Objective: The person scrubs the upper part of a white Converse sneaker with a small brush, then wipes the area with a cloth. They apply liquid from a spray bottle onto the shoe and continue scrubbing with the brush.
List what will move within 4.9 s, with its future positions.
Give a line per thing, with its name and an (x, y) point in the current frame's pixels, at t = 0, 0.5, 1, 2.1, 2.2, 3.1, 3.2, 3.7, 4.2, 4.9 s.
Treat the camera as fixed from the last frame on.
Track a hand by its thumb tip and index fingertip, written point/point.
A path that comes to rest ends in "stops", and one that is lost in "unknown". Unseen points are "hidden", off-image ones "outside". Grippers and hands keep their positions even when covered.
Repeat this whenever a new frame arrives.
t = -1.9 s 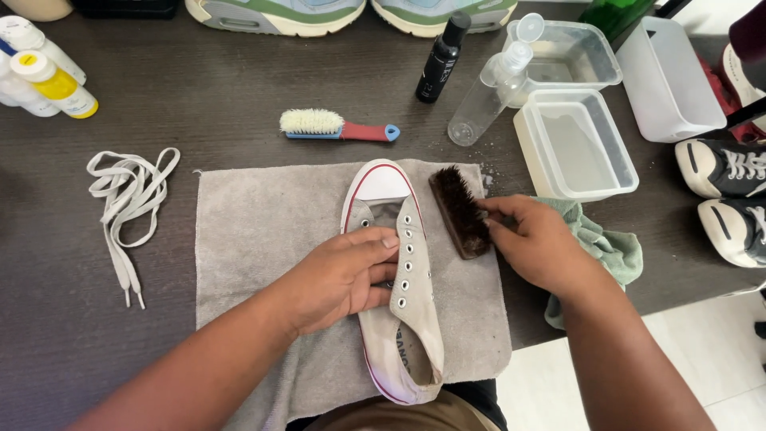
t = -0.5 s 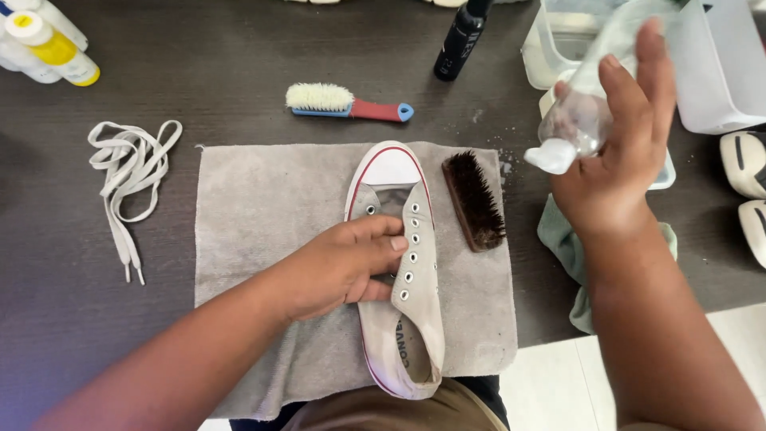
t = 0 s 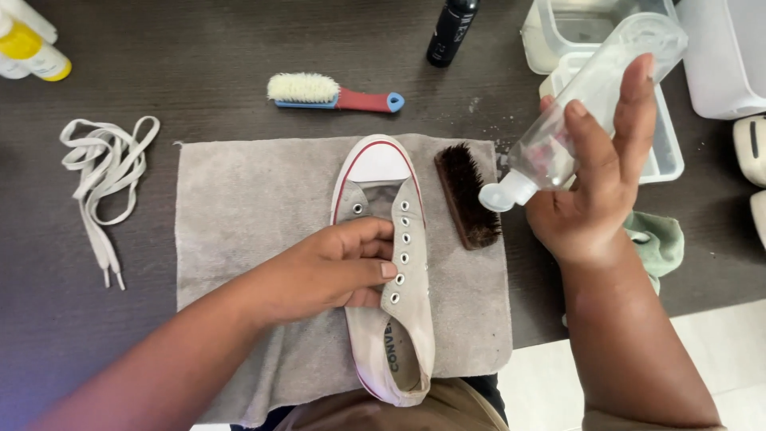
clear plastic flip-cap bottle: (592, 105) (600, 107) (611, 108) (619, 118) (613, 120) (629, 115) (626, 105) (596, 97) (591, 99) (574, 94)
right hand: (555, 134)/(568, 113) (556, 143)/(559, 124) (541, 141)/(550, 133) (561, 149)/(533, 158) (565, 147)/(528, 156) (580, 140)/(538, 144) (575, 131)/(542, 131) (559, 125)/(514, 127) (561, 128)/(511, 127) (553, 124)/(585, 59)

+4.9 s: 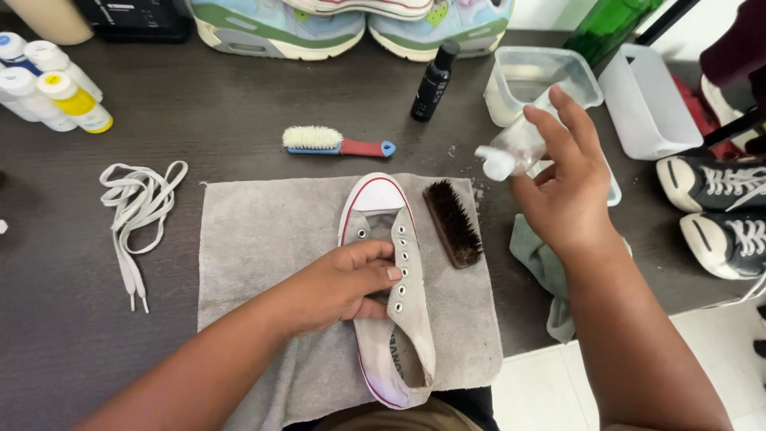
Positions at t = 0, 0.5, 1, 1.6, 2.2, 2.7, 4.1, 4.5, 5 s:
clear plastic flip-cap bottle: (527, 139) (490, 113) (483, 117) (477, 121) stops
wooden brush with dark bristles: (452, 224) (452, 224) (452, 224) (452, 224) (528, 202) (591, 159) (622, 122) (632, 140) (636, 142)
left hand: (399, 274)/(416, 264) (398, 280)/(411, 265) (397, 279)/(411, 263) (399, 277)/(414, 260) (403, 290)/(420, 271) (400, 296)/(421, 287) (401, 290)/(421, 277) (403, 285)/(423, 272) (405, 284)/(422, 279)
right hand: (514, 160)/(530, 114) (481, 107)/(502, 97) (471, 119)/(496, 107) (451, 237)/(484, 223) (546, 211)/(556, 201) (585, 133)/(604, 128) (636, 126)/(674, 96) (644, 147)/(684, 128) (642, 149)/(683, 131)

